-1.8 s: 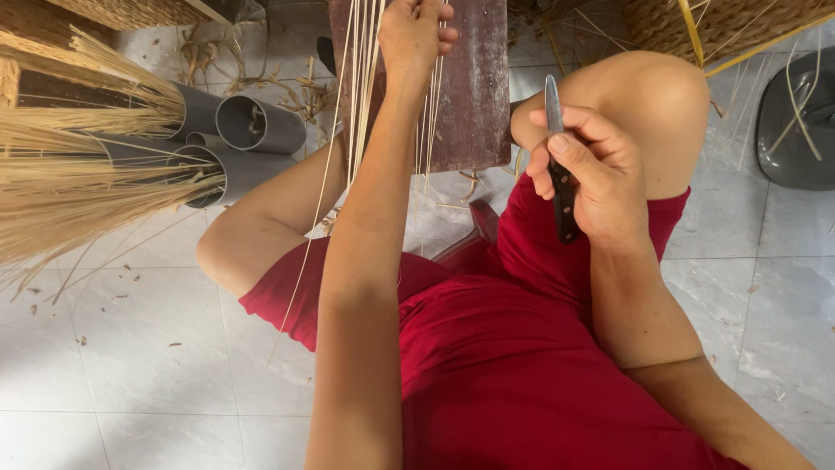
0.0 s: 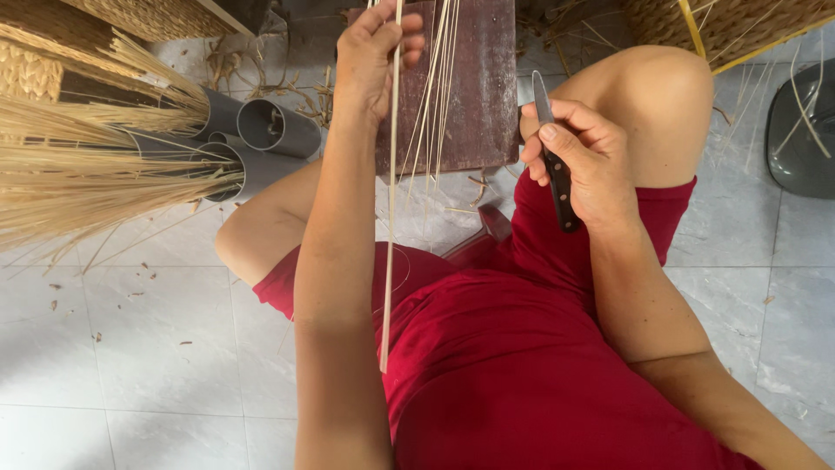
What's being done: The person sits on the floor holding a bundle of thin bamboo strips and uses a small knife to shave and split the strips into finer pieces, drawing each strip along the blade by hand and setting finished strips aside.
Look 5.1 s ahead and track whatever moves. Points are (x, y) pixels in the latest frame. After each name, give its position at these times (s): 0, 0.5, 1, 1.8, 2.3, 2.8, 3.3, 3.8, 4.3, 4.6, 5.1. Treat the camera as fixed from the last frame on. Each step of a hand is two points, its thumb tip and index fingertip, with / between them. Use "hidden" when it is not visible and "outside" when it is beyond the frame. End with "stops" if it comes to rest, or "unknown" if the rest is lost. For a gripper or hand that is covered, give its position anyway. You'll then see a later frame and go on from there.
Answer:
small black-handled knife: (553, 151) (470, 231) (477, 210) (536, 188) (544, 185) (461, 254) (460, 262) (457, 280) (456, 285) (479, 260) (483, 258)
flat bamboo strip: (393, 176) (413, 194) (436, 215) (448, 236) (436, 216) (414, 244) (433, 228) (431, 248) (437, 253) (450, 265) (441, 252)
right hand: (546, 127)/(530, 111) (452, 211)/(429, 192) (462, 187)/(446, 171) (530, 150)/(517, 140) (537, 150)/(524, 130) (446, 233)/(425, 213) (450, 250)/(426, 221) (449, 267)/(422, 241) (453, 275)/(429, 252) (473, 248)/(454, 240) (470, 244)/(449, 236)

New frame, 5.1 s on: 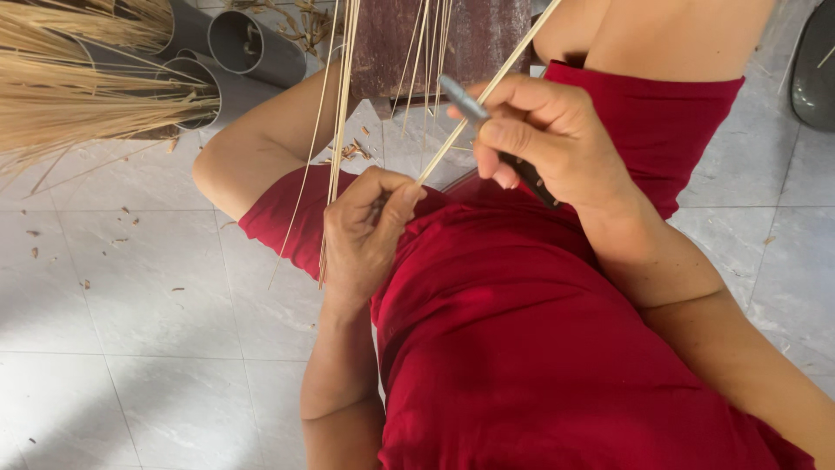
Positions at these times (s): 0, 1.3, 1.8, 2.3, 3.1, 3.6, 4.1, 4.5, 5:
small black-handled knife: (500, 142) (651, 50) (496, 165) (476, 167) (599, 77) (478, 158) (475, 166) (477, 167) (499, 147)
flat bamboo strip: (450, 140) (440, 141) (413, 141) (432, 164) (410, 182) (426, 156) (427, 162) (426, 171) (424, 180)
left hand: (413, 187)/(418, 194) (378, 213)/(374, 198) (404, 189)/(413, 173) (430, 177)/(435, 164) (390, 210)/(399, 199) (418, 173)/(423, 160) (421, 171)/(421, 167) (418, 183)/(416, 176) (411, 193)/(409, 189)
right hand: (485, 124)/(460, 117) outside (479, 131)/(449, 95) (464, 150)/(437, 133) (595, 16)/(575, 19) (462, 140)/(435, 113) (466, 150)/(440, 131) (468, 151)/(444, 135) (487, 127)/(462, 120)

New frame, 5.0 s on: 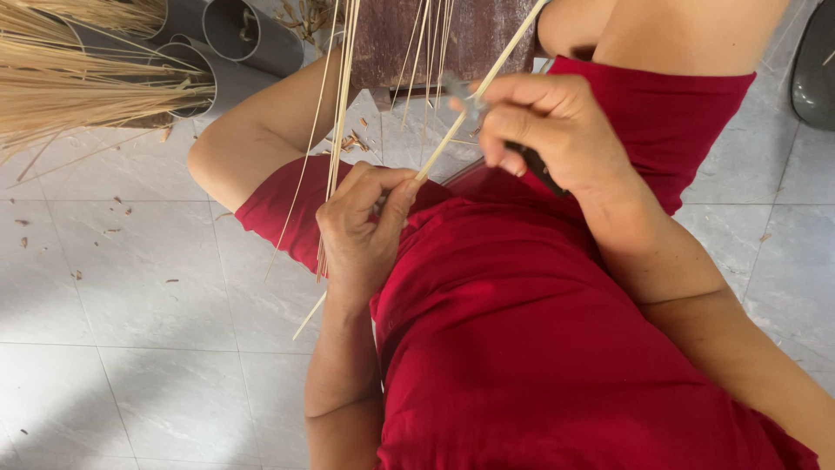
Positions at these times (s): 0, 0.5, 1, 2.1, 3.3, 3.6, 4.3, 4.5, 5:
small black-handled knife: (505, 134) (493, 143) (512, 124) (598, 72) (476, 149) (496, 138) (500, 114) (463, 152) (474, 147)
flat bamboo strip: (427, 168) (420, 174) (429, 166) (400, 177) (424, 152) (418, 158) (417, 153) (419, 147) (418, 160)
left hand: (413, 182)/(412, 177) (409, 190)/(412, 181) (421, 177)/(421, 170) (379, 202)/(382, 196) (417, 163)/(420, 152) (412, 167)/(414, 161) (414, 159)/(417, 146) (415, 160)/(418, 154) (413, 168)/(418, 166)
right hand: (493, 114)/(467, 107) (483, 128)/(453, 110) (497, 105)/(467, 101) (602, 17)/(596, 22) (462, 134)/(438, 123) (476, 113)/(448, 100) (477, 89)/(456, 79) (454, 136)/(428, 112) (464, 130)/(437, 113)

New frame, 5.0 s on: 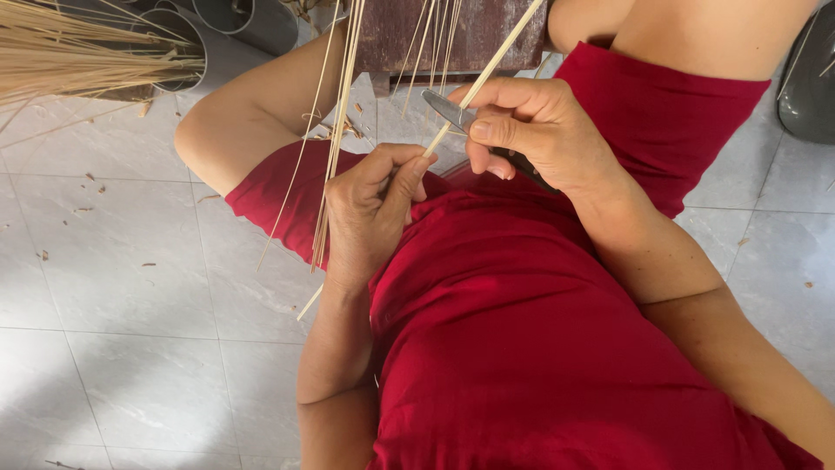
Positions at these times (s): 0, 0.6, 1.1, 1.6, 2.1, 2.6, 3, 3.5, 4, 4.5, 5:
small black-handled knife: (488, 141) (585, 78) (564, 88) (536, 102) (583, 81) (501, 133) (543, 107) (480, 137) (498, 116) (472, 139) (484, 125)
flat bamboo strip: (429, 151) (419, 166) (421, 162) (430, 149) (433, 148) (446, 134) (451, 124) (440, 127) (442, 122) (434, 128) (438, 119)
left hand: (424, 159)/(428, 157) (407, 177)/(409, 174) (406, 178)/(410, 175) (424, 159)/(430, 155) (424, 159)/(430, 158) (436, 150)/(443, 149) (438, 143)/(448, 145) (426, 148)/(438, 146) (433, 142)/(447, 129) (422, 151)/(435, 149) (416, 160)/(430, 159)
right hand: (479, 123)/(452, 103) (560, 34)/(534, 27) (543, 47)/(517, 45) (516, 64)/(488, 49) (558, 34)/(544, 47) (487, 106)/(465, 101) (535, 67)/(509, 49) (469, 120)/(450, 115) (487, 80)/(464, 70) (457, 123)/(443, 123) (465, 102)/(448, 102)

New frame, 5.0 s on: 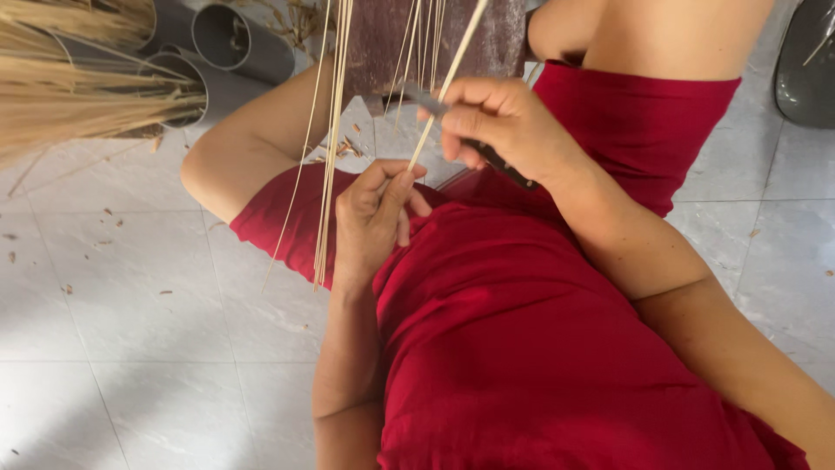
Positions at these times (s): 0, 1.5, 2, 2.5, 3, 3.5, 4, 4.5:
small black-handled knife: (468, 138) (455, 4) outside outside outside (510, 17) (462, 92) (535, 28)
flat bamboo strip: (424, 136) outside hidden hidden hidden hidden hidden hidden
thin bamboo strip: (305, 146) (305, 146) (305, 146) (323, 13) (319, 36) (331, 96) (388, 113) (493, 89)
left hand: (406, 176)/(420, 174) (411, 69)/(419, 60) (403, 48)/(396, 20) (316, 55)/(311, 60) (305, 64)/(297, 62) (312, 111)/(308, 113) (359, 139)/(359, 134) (365, 172)/(366, 162)
right hand: (447, 118)/(432, 119) outside outside outside outside outside (439, 67)/(409, 37) outside

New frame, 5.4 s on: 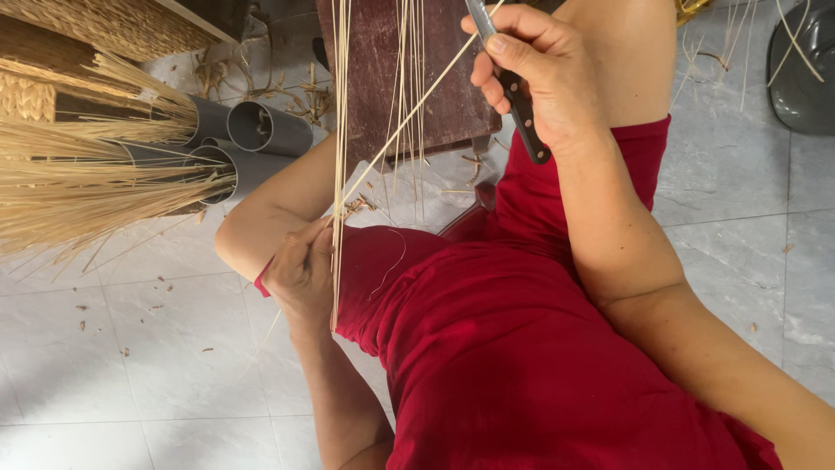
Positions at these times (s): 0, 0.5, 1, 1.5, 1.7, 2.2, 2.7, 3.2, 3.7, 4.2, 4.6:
small black-handled knife: (509, 81) (514, 81) (446, 153) (456, 134) (468, 123) (512, 86) (566, 66) (418, 180) (429, 158) (467, 122) (429, 153)
thin bamboo strip: (378, 157) (364, 170) (357, 175) (376, 177) (376, 179) (372, 180) (338, 188) (373, 177) (384, 111) (372, 118) (381, 111)
left hand: (329, 224)/(326, 216) (329, 217)/(325, 206) (347, 213)/(350, 204) (357, 225)/(360, 215) (352, 230)/(354, 220) (333, 244)/(336, 236) (302, 257)/(306, 250) (368, 203)/(372, 194) (366, 176)/(370, 166) (359, 178)/(364, 172) (368, 170)/(370, 160)
right hand: (490, 37)/(470, 24) (500, 35)/(483, 28) (428, 131)/(401, 108) (437, 112)/(415, 97) (450, 96)/(429, 83) (493, 49)/(475, 35) (560, 1)/(556, 22) (401, 166)/(376, 149) (403, 138)/(385, 131) (434, 91)/(411, 67) (408, 135)/(388, 128)

